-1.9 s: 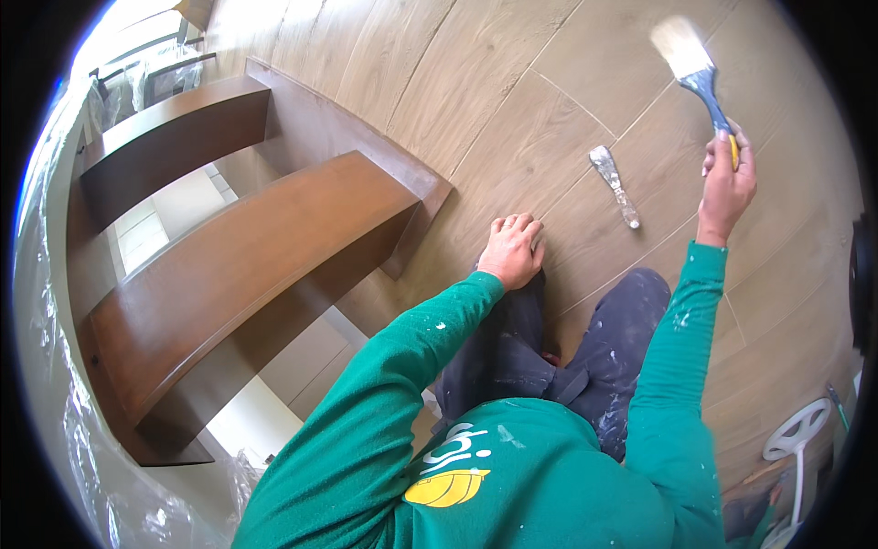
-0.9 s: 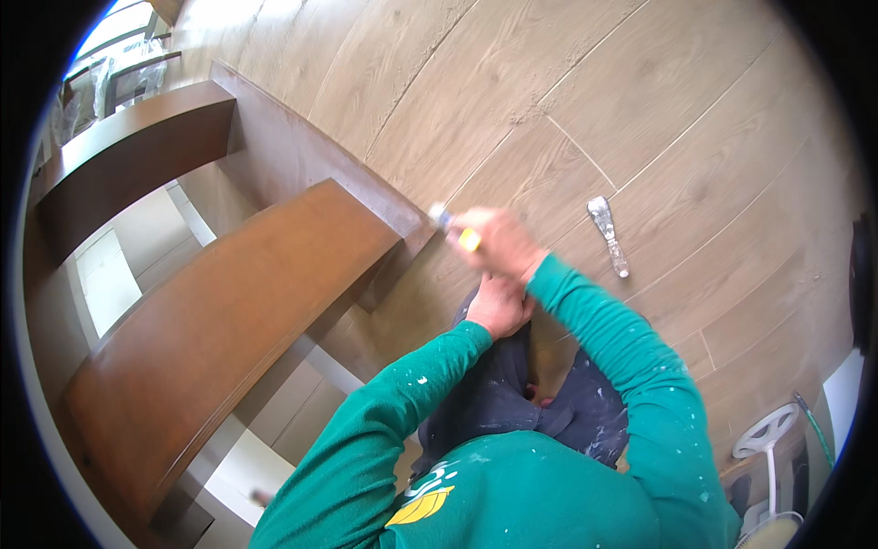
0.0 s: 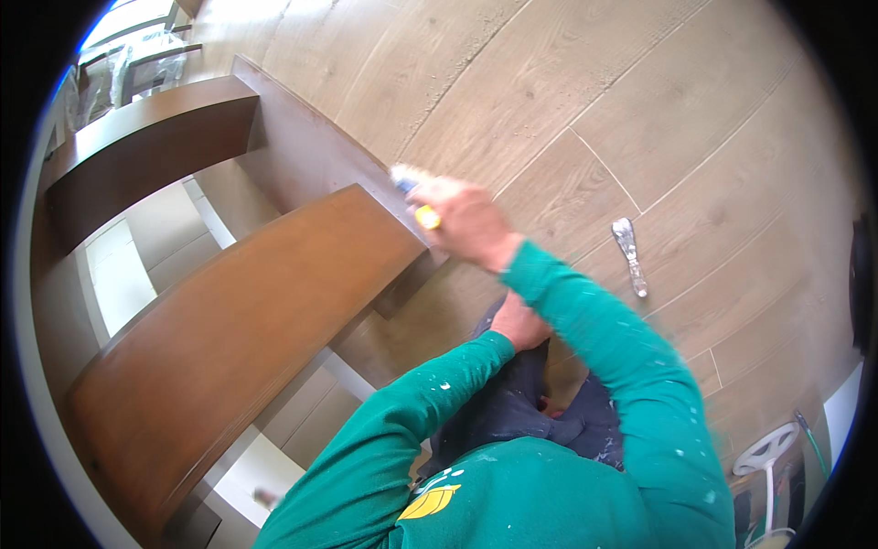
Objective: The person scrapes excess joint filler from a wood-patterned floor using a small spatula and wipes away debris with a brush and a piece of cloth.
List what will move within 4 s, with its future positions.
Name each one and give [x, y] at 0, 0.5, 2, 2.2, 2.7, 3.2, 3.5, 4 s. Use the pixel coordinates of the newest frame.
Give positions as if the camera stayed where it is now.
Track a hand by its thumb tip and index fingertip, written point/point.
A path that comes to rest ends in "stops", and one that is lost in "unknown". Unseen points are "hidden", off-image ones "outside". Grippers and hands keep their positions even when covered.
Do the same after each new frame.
paintbrush with blue and yellow handle: [412, 191] [387, 174] [415, 161] [512, 18] [560, 30] [530, 113] [545, 105] [598, 190]
left hand: [556, 317]/[554, 296] [557, 326]/[560, 299] [553, 303]/[549, 288] [555, 302]/[551, 288] [554, 303]/[548, 289] [548, 302]/[543, 287] stops
right hand: [429, 201]/[424, 190] [393, 172]/[392, 163] [429, 137]/[419, 138] [508, 34]/[500, 30] [543, 32]/[542, 29] [535, 124]/[538, 122] [560, 123]/[559, 118] [599, 183]/[597, 173]

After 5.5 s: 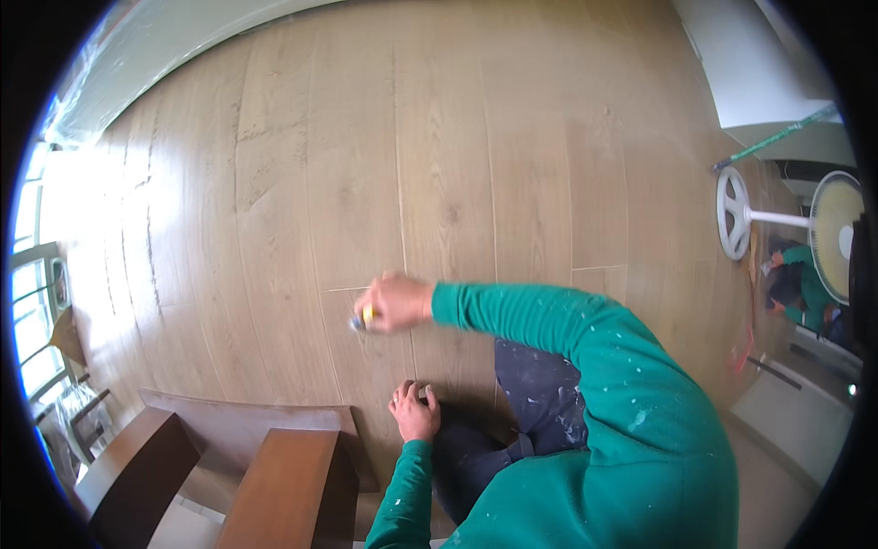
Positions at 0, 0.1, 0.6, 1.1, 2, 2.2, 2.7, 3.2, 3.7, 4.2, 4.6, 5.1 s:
paintbrush with blue and yellow handle: [361, 321] [373, 224] [430, 166] [474, 108] [407, 180] [414, 51] [377, 76] [358, 78] [283, 133] [212, 213] [221, 273] [240, 293]
left hand: [433, 387]/[425, 384] [436, 388]/[428, 383] [393, 360]/[379, 351] [304, 223]/[280, 225] [316, 229]/[290, 231] [319, 229]/[293, 230] [318, 232]/[294, 229] [322, 235]/[297, 230] [322, 236]/[298, 230] [333, 239]/[309, 236] [340, 230]/[312, 228] [332, 227]/[301, 224]
right hand: [365, 293]/[368, 285] [383, 215]/[386, 209] [437, 168]/[438, 163] [482, 124]/[482, 114] [423, 187]/[419, 180] [420, 72]/[424, 64] [381, 96]/[384, 88] [364, 94]/[364, 89] [297, 141]/[294, 135] [218, 218]/[217, 212] [233, 272]/[226, 266] [250, 276]/[244, 279]

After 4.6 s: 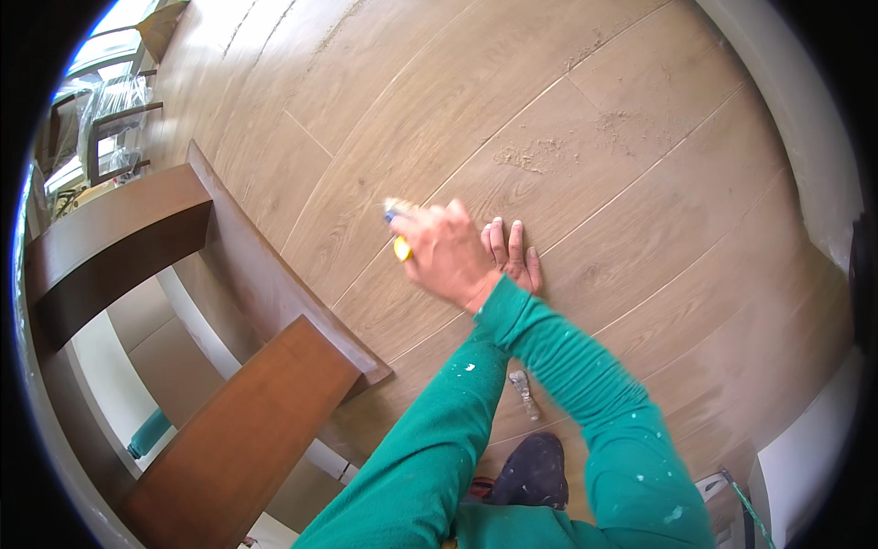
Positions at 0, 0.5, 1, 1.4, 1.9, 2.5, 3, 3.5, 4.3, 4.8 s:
paintbrush with blue and yellow handle: [397, 221] [404, 269] [394, 234] [609, 87] [680, 98] [591, 40] [638, 7] [753, 112] [607, 29] outside
right hand: [414, 236]/[411, 219] [432, 263]/[422, 259] [429, 215]/[412, 215] [587, 100]/[593, 99] [659, 102]/[667, 101] [604, 49]/[603, 52] [646, 21]/[654, 20] [741, 100]/[744, 104] [627, 45]/[625, 34] [659, 5]/[664, 4]

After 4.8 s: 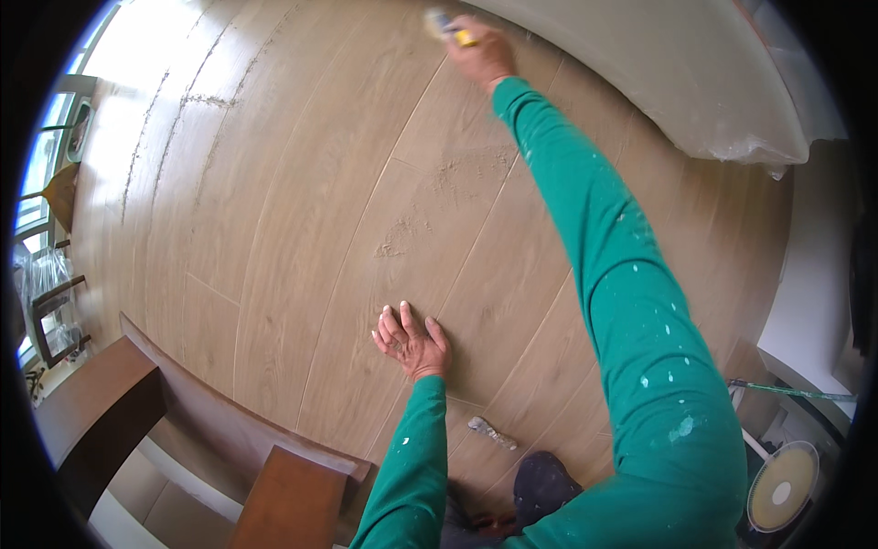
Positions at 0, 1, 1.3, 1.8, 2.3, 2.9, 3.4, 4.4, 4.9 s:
paintbrush with blue and yellow handle: [447, 29] [362, 212] [363, 156] [385, 145] [389, 156] [416, 226] [448, 255] [393, 159] [309, 189]
right hand: [444, 42]/[450, 37] [384, 214]/[382, 197] [374, 169]/[372, 162] [384, 147]/[394, 137] [395, 159]/[402, 150] [424, 239]/[426, 229] [463, 272]/[463, 260] [384, 181]/[386, 169] [308, 195]/[318, 185]

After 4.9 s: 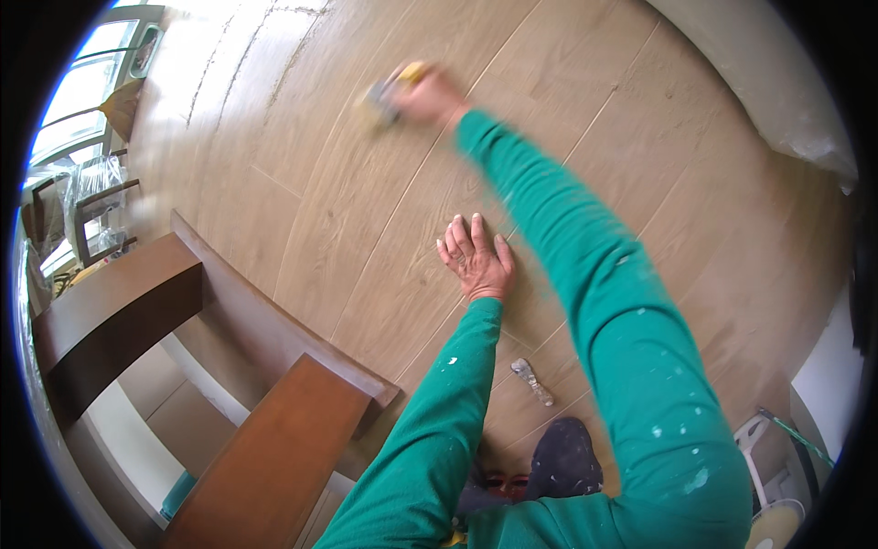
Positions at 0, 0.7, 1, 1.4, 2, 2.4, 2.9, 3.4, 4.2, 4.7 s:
paintbrush with blue and yellow handle: [387, 96] [510, 84] [514, 74] [598, 145] [607, 268] stops
small metal spatula: [532, 382] [532, 382] [532, 382] [532, 382] [532, 382] [523, 382] [523, 104] [507, 91] [579, 156] [546, 257]
right hand: [386, 98]/[397, 92] [503, 78]/[513, 74] [523, 79]/[527, 72] [604, 149]/[606, 139] [603, 303]/[600, 290] [527, 388]/[534, 378] [541, 123]/[532, 99] [528, 103]/[524, 90] [596, 175]/[598, 159] [599, 304]/[616, 301]

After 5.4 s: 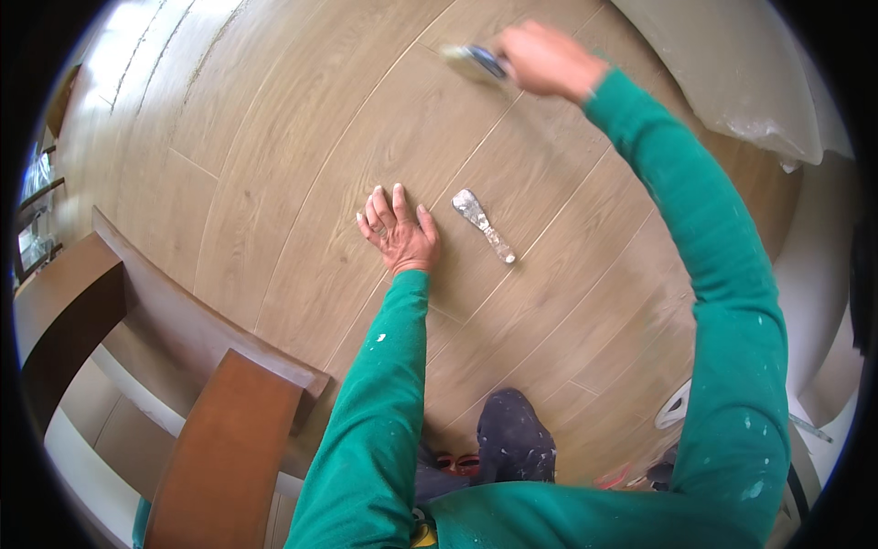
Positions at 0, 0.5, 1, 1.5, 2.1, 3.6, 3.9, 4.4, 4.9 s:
paintbrush with blue and yellow handle: [484, 60] [552, 105] [487, 71] [531, 109] [634, 90] [573, 64] [524, 103] [432, 80] [551, 66]
right hand: [515, 71]/[512, 70] [568, 129]/[562, 121] [521, 66]/[520, 60] [545, 97]/[552, 99] [636, 102]/[633, 98] [616, 73]/[597, 73] [584, 95]/[564, 97] [487, 78]/[474, 70] [599, 71]/[589, 63]

